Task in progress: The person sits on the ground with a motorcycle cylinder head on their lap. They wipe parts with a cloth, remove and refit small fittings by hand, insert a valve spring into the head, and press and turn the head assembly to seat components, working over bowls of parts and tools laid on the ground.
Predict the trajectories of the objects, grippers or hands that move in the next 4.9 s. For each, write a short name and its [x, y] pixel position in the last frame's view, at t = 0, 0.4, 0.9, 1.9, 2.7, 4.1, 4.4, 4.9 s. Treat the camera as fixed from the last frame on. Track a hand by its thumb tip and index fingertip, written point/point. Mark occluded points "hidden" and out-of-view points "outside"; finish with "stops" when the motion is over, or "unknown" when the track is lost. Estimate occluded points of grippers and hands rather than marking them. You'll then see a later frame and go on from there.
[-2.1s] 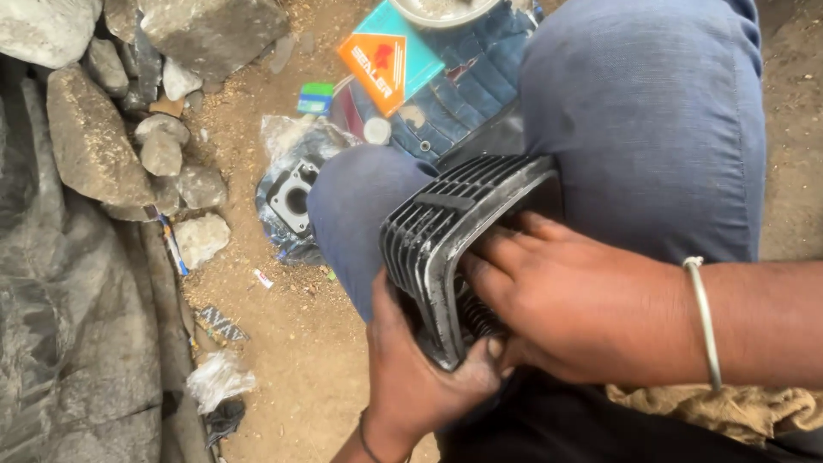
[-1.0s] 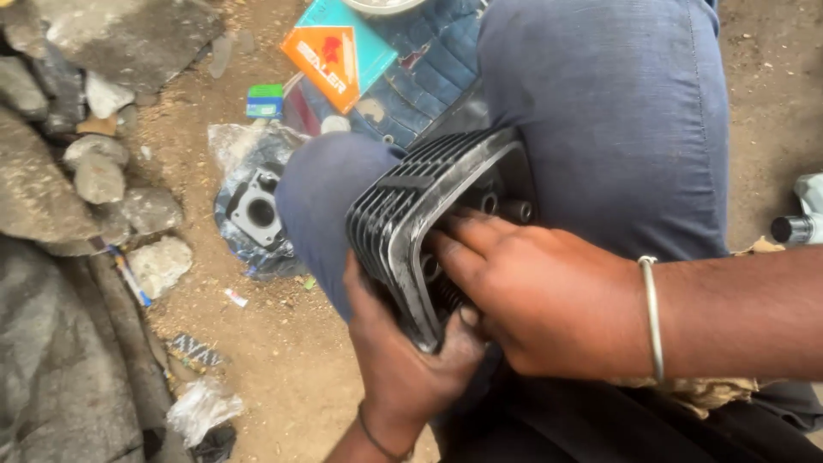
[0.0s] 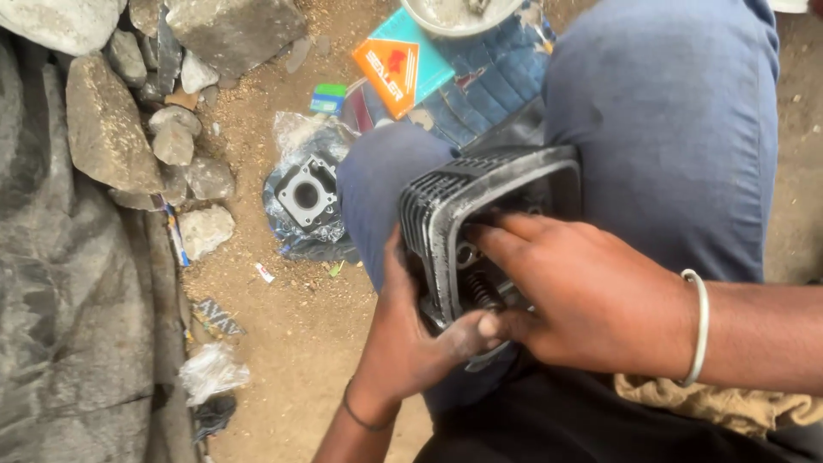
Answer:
black finned motorcycle cylinder head: [482, 238] [474, 238] [468, 240] [432, 226] [401, 227] [420, 225] [410, 221] [406, 228]
left hand: [486, 320]/[417, 208] [499, 353]/[396, 205] [493, 335]/[382, 216] [460, 294]/[369, 204] [452, 293]/[355, 204] [459, 318]/[373, 228] [467, 265]/[386, 216] [418, 248]/[370, 237]
right hand: [505, 332]/[479, 233] [531, 338]/[477, 234] [511, 318]/[479, 262] [476, 278]/[437, 215] [374, 206]/[399, 229] [419, 175]/[403, 236] [378, 222]/[384, 230] [404, 215]/[396, 218]

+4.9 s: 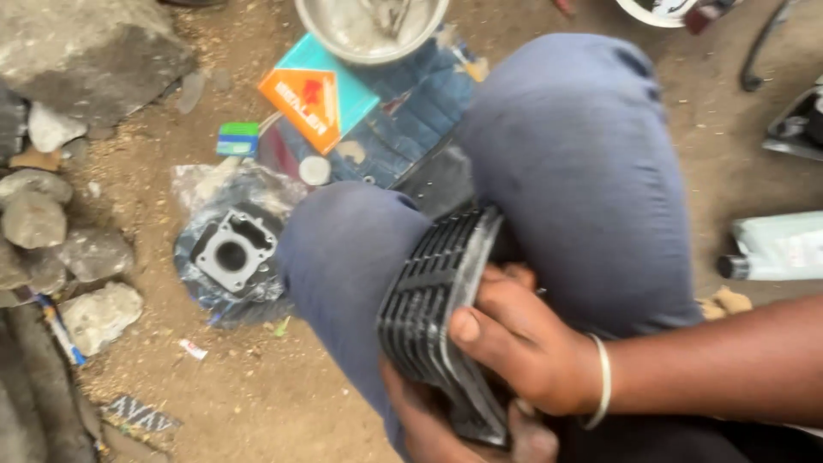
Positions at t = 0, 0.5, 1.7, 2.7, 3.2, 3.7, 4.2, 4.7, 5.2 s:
black finned motorcycle cylinder head: [450, 322] [469, 324] [486, 352] [470, 326] [489, 305] [509, 327] [488, 347] [479, 345] [478, 336]
left hand: [478, 347]/[399, 334] [539, 369]/[433, 294] [563, 451]/[417, 349] [533, 418]/[392, 332] [552, 372]/[420, 304] [587, 427]/[450, 315] [569, 433]/[389, 364] [575, 424]/[396, 350] [555, 429]/[403, 346]
right hand: [461, 318]/[425, 304] [457, 349]/[448, 346] [582, 422]/[493, 354] [559, 421]/[489, 340] [578, 371]/[506, 313] [602, 418]/[526, 340] [594, 424]/[524, 351] [572, 405]/[538, 377] [567, 392]/[530, 373]

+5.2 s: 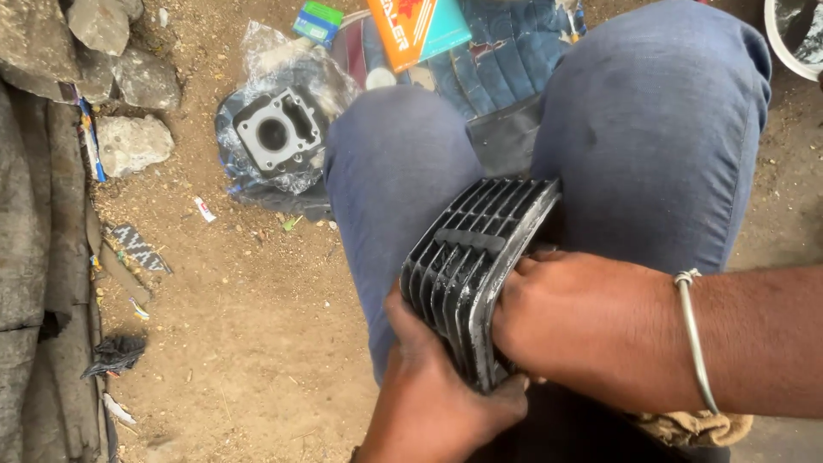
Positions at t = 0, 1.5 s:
left hand: [520, 384]/[402, 264] [396, 297]/[388, 142]
right hand: [545, 357]/[514, 329] [606, 396]/[661, 348]

